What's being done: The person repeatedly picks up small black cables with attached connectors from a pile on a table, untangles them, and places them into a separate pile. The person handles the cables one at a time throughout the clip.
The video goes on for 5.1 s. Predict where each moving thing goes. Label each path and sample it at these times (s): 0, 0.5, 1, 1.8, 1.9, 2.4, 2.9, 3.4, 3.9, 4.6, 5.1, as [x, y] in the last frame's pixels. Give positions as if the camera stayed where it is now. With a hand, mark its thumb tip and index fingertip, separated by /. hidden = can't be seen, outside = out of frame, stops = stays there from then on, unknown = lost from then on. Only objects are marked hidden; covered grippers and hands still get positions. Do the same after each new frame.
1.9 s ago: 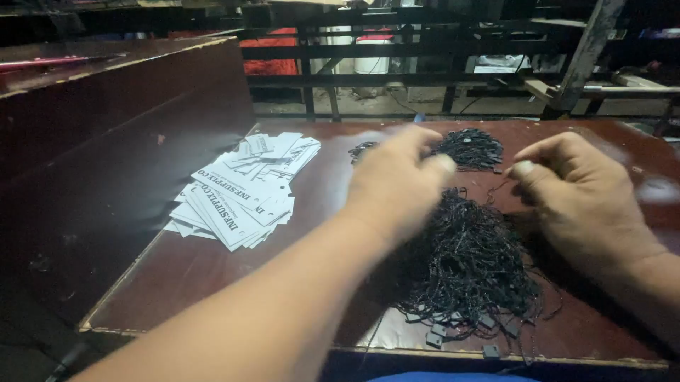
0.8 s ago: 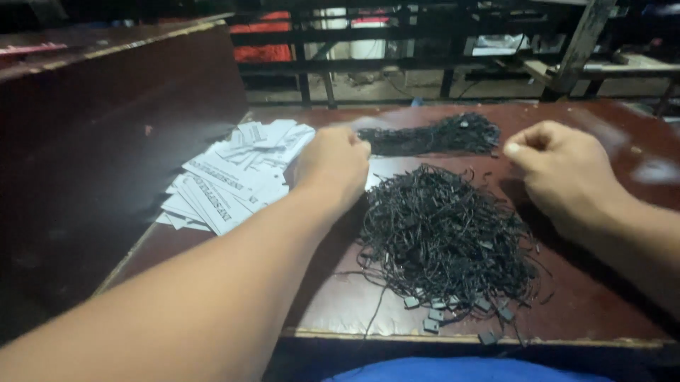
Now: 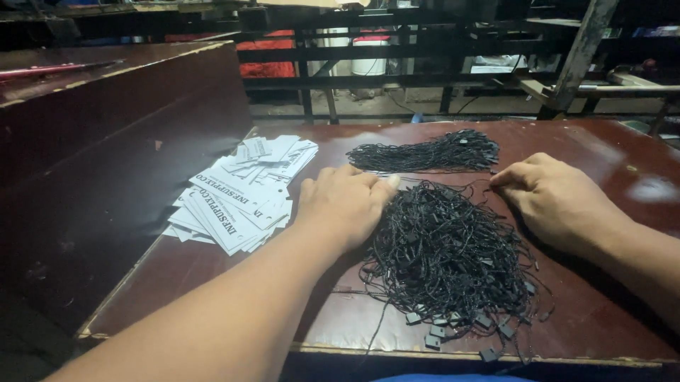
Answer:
left hand: [396, 174]/[378, 191] [394, 178]/[370, 174] [391, 171]/[358, 168] [387, 164]/[354, 155] [367, 141]/[339, 138] [390, 188]/[385, 198] [390, 201]/[378, 214] [343, 206]/[343, 202] [372, 201]/[357, 214] [366, 200]/[355, 213] [365, 169]/[362, 187]
right hand: [502, 187]/[492, 187] [506, 186]/[495, 172] [488, 179]/[484, 173] [485, 177]/[492, 156] [507, 168]/[508, 150] [480, 206]/[479, 209] [474, 224]/[482, 228] [477, 211]/[490, 224] [493, 197]/[502, 213] [491, 207]/[492, 215] [504, 185]/[503, 184]

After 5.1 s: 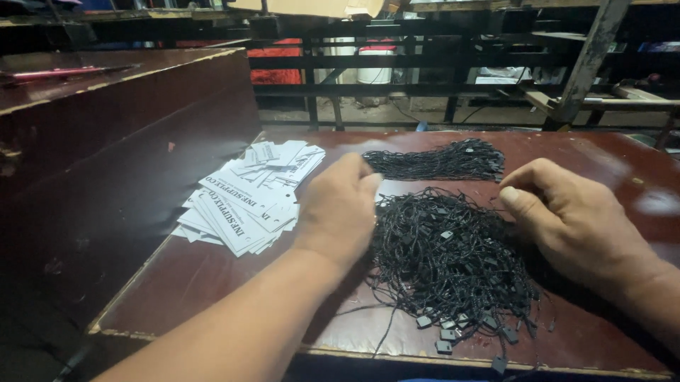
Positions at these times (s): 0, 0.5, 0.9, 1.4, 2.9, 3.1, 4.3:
black cord with connector: [495, 202] [494, 195] [480, 181] [493, 196] [488, 194] [496, 190] [504, 184]
left hand: [371, 175]/[368, 194] [484, 187]/[481, 188] [439, 180]/[429, 183] [441, 198]/[425, 197] [419, 210]/[394, 202] [421, 203]/[419, 204] [425, 157]/[430, 181]
right hand: [509, 194]/[507, 193] [492, 214]/[494, 203] [521, 177]/[521, 188] [533, 175]/[533, 189] [530, 191]/[529, 188] [539, 183]/[541, 182] [583, 153]/[584, 161]

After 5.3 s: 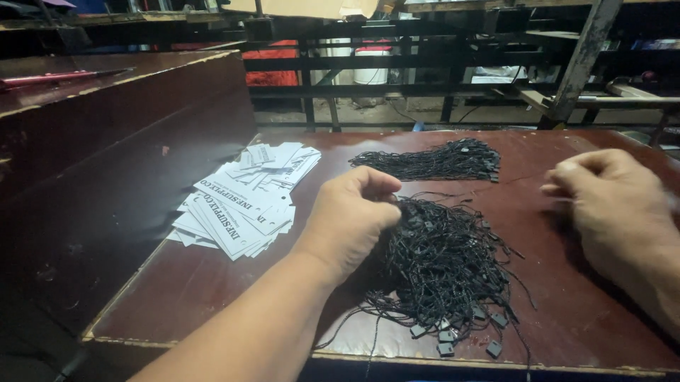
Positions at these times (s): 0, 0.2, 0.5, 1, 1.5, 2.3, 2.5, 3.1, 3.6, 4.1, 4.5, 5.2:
tangled pile of black cords: [441, 263] [444, 264] [442, 269] [441, 269] [450, 268] [446, 271] [445, 271] [442, 271] [457, 274] [438, 249] [438, 248] [440, 256]
black cord with connector: [483, 190] [496, 208] [484, 199] [477, 189] [476, 205] [474, 178] [479, 171] [478, 179] [495, 205] [496, 207] [501, 208] [493, 216]
left hand: [394, 214]/[402, 193] [402, 210]/[397, 212] [394, 179]/[396, 193] [394, 196]/[396, 195] [404, 191]/[412, 192] [386, 175]/[379, 207] [381, 181]/[388, 184] [374, 178]/[381, 182] [433, 188]/[421, 192] [422, 211]/[407, 209] [433, 174]/[396, 224] [498, 192]/[492, 125]
right hand: [562, 166]/[559, 168] [529, 175]/[539, 181] [525, 186]/[528, 194] [559, 166]/[559, 172] [513, 190]/[514, 197] [558, 166]/[556, 173] [574, 156]/[572, 162] [595, 164]/[588, 166] [555, 165]/[555, 172] [559, 161]/[560, 168] [564, 159]/[565, 164] [505, 178]/[511, 180]

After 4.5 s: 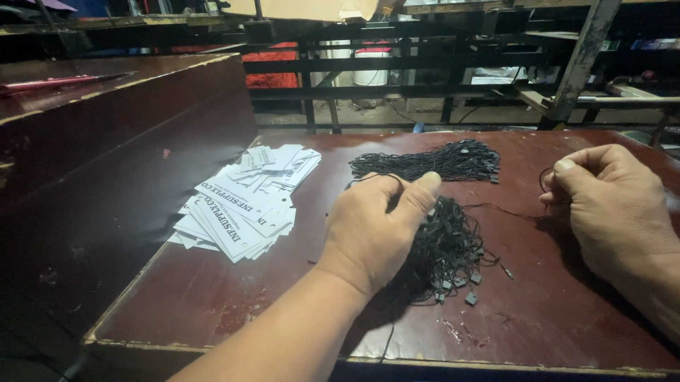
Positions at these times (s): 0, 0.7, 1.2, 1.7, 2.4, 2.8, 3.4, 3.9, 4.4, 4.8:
black cord with connector: [499, 209] [491, 217] [458, 183] [440, 182] [430, 195] [436, 192] [432, 190] [432, 183] stops
left hand: [431, 176]/[394, 225] [496, 194]/[489, 126] [392, 145]/[400, 177] [362, 162]/[362, 185] [338, 191]/[348, 185] [360, 198]/[364, 186] [371, 196]/[365, 199] [394, 180]/[366, 175] [394, 187]/[364, 173] [395, 187]/[364, 171]
right hand: [562, 160]/[563, 165] [503, 179]/[509, 182] [521, 182]/[525, 187] [513, 187]/[514, 194] [514, 182]/[510, 182] [514, 205]/[505, 191] [501, 211]/[488, 212] [492, 199]/[493, 182] stops

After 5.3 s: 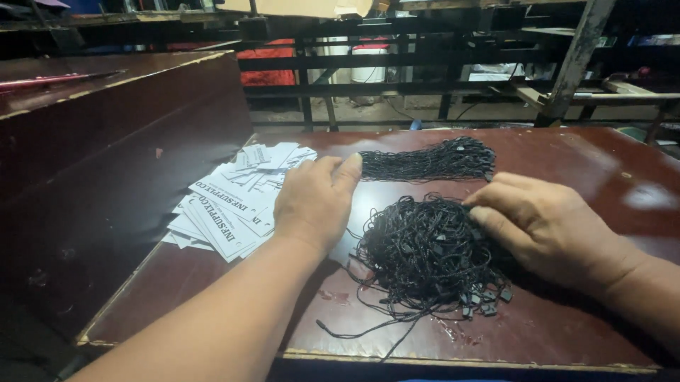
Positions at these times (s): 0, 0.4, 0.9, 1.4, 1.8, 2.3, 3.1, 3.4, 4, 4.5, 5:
black cord with connector: hidden hidden hidden hidden hidden hidden [478, 207] [477, 204] [489, 203] [483, 199] [488, 196]
left hand: [354, 157]/[344, 165] [369, 170]/[345, 212] [368, 170]/[346, 212] [367, 170]/[345, 212] [367, 170]/[345, 211] [366, 170]/[344, 209] [365, 176]/[341, 210] [364, 178]/[347, 210] [362, 182]/[347, 209] stops
right hand: [476, 215]/[470, 209] [492, 225]/[465, 212] [484, 231]/[463, 222] [486, 229]/[480, 228] [485, 227]/[463, 217] [485, 210]/[493, 214] [491, 208]/[489, 211] [492, 208]/[491, 207] [508, 196]/[490, 188] [496, 201]/[500, 202] [510, 193]/[495, 186]

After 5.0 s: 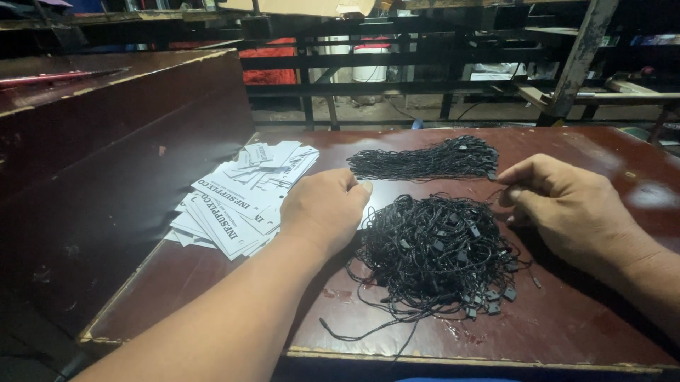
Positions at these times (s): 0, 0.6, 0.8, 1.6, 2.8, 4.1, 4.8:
black cord with connector: [492, 196] [496, 205] [501, 205] [454, 174] [434, 181] [428, 192] [435, 192]
left hand: [363, 183]/[353, 208] [431, 162]/[426, 153] [496, 209]/[489, 144] [366, 166]/[378, 178] [365, 178]/[367, 191] [354, 182]/[354, 188] [370, 193]/[367, 191]
right hand: [514, 193]/[499, 186] [504, 192]/[506, 180] [503, 175]/[509, 172] [530, 169]/[533, 175] [502, 183]/[503, 194] [496, 183]/[499, 190] [510, 196]/[496, 188]

